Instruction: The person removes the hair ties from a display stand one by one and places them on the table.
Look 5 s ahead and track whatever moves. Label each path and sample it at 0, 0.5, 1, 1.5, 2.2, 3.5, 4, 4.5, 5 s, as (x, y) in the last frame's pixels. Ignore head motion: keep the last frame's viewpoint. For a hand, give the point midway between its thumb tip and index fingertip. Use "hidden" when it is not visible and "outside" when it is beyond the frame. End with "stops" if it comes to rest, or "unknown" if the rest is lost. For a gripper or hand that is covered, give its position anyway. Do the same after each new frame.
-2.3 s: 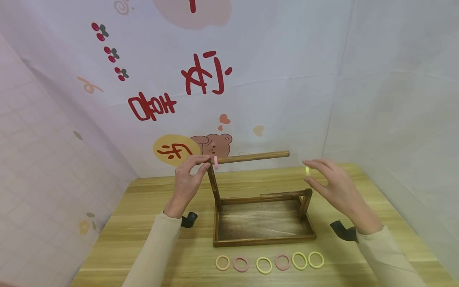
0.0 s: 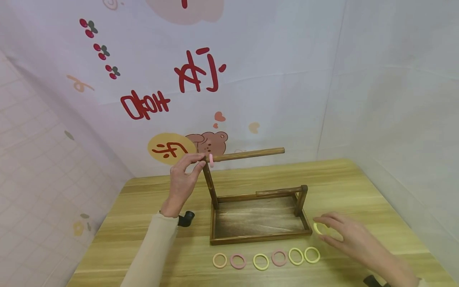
yellow hair tie: (319, 229) (324, 238) (327, 243) (330, 250) (329, 252) (329, 253) (329, 253) hidden hidden
right hand: (319, 231) (321, 239) (325, 246) (326, 252) (325, 254) (314, 224) (294, 207) (275, 193) (253, 179)

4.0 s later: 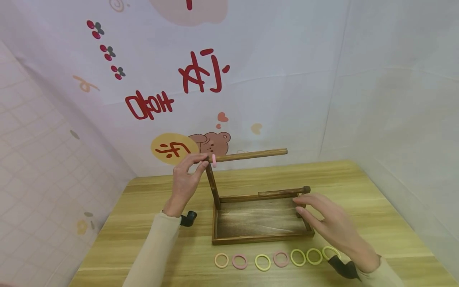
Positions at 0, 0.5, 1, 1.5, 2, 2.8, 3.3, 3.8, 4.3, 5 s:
right hand: (296, 208) (278, 194) (256, 180) (240, 171) (226, 166) (214, 164) (212, 166) (212, 164) stops

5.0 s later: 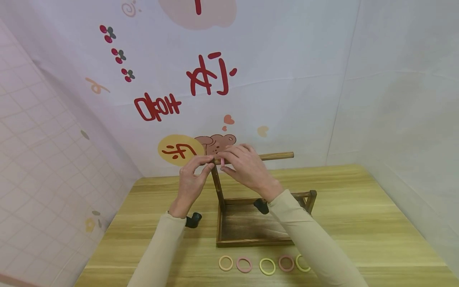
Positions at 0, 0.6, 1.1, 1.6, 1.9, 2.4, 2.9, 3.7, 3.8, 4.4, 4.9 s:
light pink hair tie: (222, 163) (227, 163) (231, 162) (235, 162) (236, 162) (240, 161) (243, 161) (249, 160) (249, 160) (253, 160) (256, 160)
right hand: (219, 163) (224, 163) (228, 162) (231, 162) (234, 162) (237, 162) (241, 161) (246, 161) (247, 160) (251, 160) (254, 160)

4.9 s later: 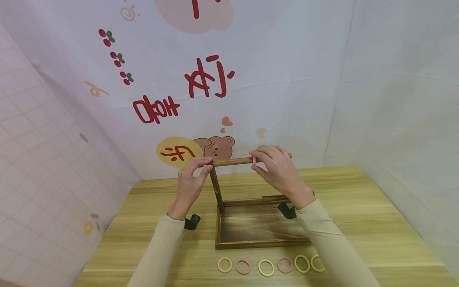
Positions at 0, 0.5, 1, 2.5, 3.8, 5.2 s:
light pink hair tie: (254, 161) (257, 161) (260, 160) (271, 160) (280, 158) (288, 157)
right hand: (252, 161) (254, 161) (258, 160) (269, 160) (280, 159) (288, 159)

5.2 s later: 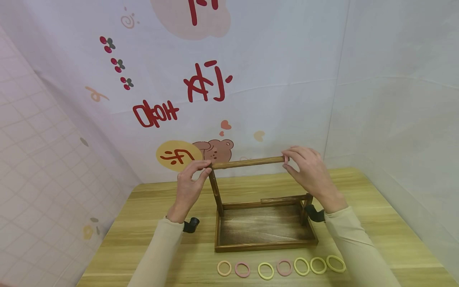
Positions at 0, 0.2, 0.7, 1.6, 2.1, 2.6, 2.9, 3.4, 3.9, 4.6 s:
light pink hair tie: (286, 159) (287, 159) (289, 159) (300, 162) (305, 170) (313, 177) (320, 185) (334, 199) (344, 215) (354, 234)
right hand: (286, 161) (287, 161) (289, 159) (300, 163) (305, 170) (310, 177) (320, 185) (333, 198) (344, 215) (349, 237)

